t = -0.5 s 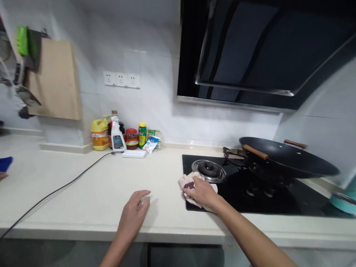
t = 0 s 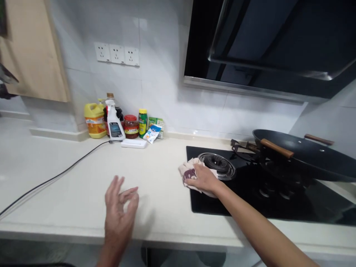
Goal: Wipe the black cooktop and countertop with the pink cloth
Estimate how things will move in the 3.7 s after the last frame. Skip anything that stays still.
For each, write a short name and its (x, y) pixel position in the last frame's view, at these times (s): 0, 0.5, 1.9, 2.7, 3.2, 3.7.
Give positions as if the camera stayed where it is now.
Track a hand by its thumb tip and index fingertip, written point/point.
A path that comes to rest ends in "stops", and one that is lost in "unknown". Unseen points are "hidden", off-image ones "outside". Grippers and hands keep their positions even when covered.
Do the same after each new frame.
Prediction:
pink cloth with purple patch: (193, 175) (189, 156) (239, 172) (195, 150) (189, 169) (234, 189)
left hand: (136, 195)/(124, 181) (148, 201)/(152, 195) (150, 199)/(148, 195) unknown
right hand: (186, 183)/(191, 170) (181, 156)/(189, 152) (233, 164)/(239, 164) (191, 148)/(196, 147) (186, 173)/(189, 166) (230, 193)/(232, 186)

